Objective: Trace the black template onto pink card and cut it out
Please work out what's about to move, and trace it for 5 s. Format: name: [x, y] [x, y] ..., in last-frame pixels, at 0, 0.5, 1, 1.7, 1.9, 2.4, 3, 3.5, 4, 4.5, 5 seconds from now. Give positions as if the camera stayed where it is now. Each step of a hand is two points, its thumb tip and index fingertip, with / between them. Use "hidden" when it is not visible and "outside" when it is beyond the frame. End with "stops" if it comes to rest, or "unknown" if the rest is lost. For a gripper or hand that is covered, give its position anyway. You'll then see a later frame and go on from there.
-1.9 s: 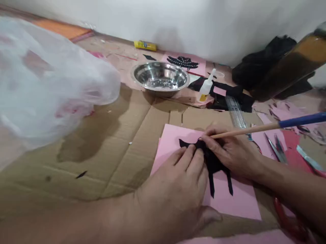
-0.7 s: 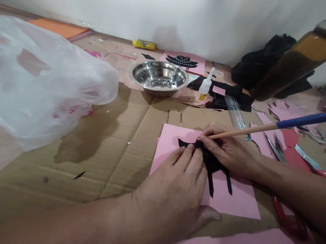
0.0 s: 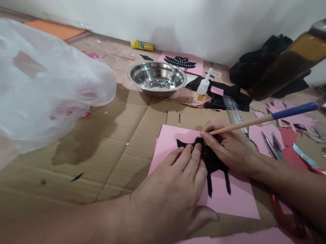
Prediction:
wooden pencil with blue cap: [259, 121] [259, 120] [260, 119] [260, 114] [260, 113] [272, 110] [256, 123] [240, 127] [245, 127] [245, 130] [249, 131]
black spiky template: [210, 160] [210, 160] [210, 160] [210, 160] [210, 160] [210, 160] [214, 164] [204, 160] [201, 156] [199, 157] [198, 158]
left hand: [221, 217]/[203, 160] [219, 214]/[204, 158] [219, 215]/[203, 158] [218, 215]/[203, 160] [218, 213]/[203, 160] [219, 215]/[203, 158] [216, 214]/[203, 166] [203, 190]/[200, 157] [195, 191]/[194, 157] [194, 213]/[188, 162] [192, 224]/[187, 159]
right hand: [201, 132]/[205, 143] [203, 132]/[207, 142] [205, 132]/[210, 142] [209, 132]/[215, 143] [210, 132]/[216, 142] [215, 128]/[219, 137] [208, 129]/[209, 133] [206, 128]/[208, 132] [208, 135]/[210, 144] [203, 138]/[204, 149] [200, 138]/[201, 147]

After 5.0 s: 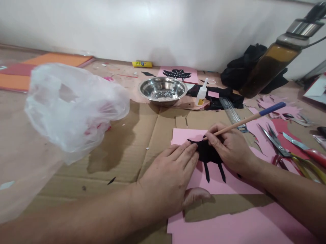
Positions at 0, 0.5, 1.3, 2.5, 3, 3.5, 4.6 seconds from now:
wooden pencil with blue cap: [243, 121] [242, 123] [241, 124] [236, 124] [237, 124] [235, 125] [231, 126]
left hand: [213, 200]/[198, 153] [212, 196]/[198, 153] [211, 192]/[198, 154] stops
right hand: [206, 133]/[208, 141] [204, 135]/[206, 142] [202, 136]/[202, 141] [198, 137]/[201, 144] [199, 136]/[201, 144] [197, 138]/[199, 145] [193, 137]/[194, 144]

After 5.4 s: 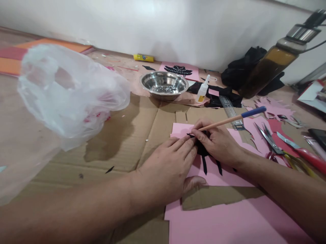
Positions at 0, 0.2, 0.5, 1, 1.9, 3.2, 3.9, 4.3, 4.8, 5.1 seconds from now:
wooden pencil with blue cap: [228, 121] [228, 120] [230, 119] [231, 116] [233, 109] [233, 107] [230, 116] [229, 115] [230, 109] [232, 106]
right hand: [193, 131]/[193, 137] [194, 131]/[195, 138] [194, 130]/[196, 137] [195, 130]/[197, 137] [201, 128]/[204, 135] [202, 127]/[207, 134] [193, 129]/[195, 134] [194, 129]/[195, 135] [198, 129]/[200, 135] [201, 128]/[204, 135]

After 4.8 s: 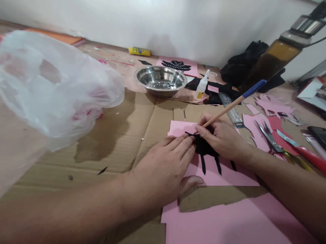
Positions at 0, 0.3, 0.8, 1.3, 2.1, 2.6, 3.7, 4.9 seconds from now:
wooden pencil with blue cap: [231, 106] [232, 103] [233, 100] [234, 109] [230, 108] [226, 103] [219, 112] [214, 113]
black spiky template: [204, 146] [204, 146] [204, 146] [204, 146] [224, 156] [220, 156] [209, 152] [203, 148]
left hand: [207, 181]/[195, 145] [207, 181]/[195, 146] [207, 182]/[194, 146] [202, 176]/[195, 145] [235, 187]/[213, 155] [240, 191]/[213, 159] [220, 181]/[201, 146] [215, 180]/[196, 141]
right hand: [197, 127]/[199, 133] [200, 126]/[202, 133] [204, 124]/[207, 131] [203, 122]/[206, 127] [204, 120]/[205, 125] [198, 121]/[199, 127] [195, 127]/[196, 133] [192, 127]/[193, 133]

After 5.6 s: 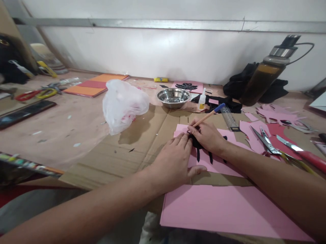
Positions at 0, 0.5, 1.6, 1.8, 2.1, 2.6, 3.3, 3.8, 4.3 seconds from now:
left hand: [206, 167]/[193, 138] [207, 168]/[194, 139] [206, 168]/[194, 138] [207, 168]/[193, 138] [206, 168]/[193, 137] [206, 168]/[193, 138] [206, 168]/[193, 139] [207, 169]/[195, 142] [211, 176]/[198, 143]

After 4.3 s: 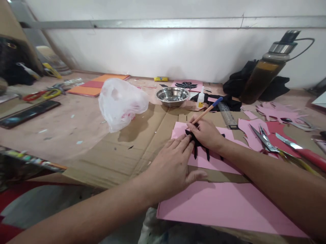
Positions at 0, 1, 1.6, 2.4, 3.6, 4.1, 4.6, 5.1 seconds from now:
left hand: [207, 173]/[196, 141] [211, 181]/[197, 147] [211, 180]/[197, 144] [211, 182]/[197, 145] [211, 181]/[197, 145] [208, 176]/[198, 145] [205, 179]/[196, 150] [204, 179]/[196, 148]

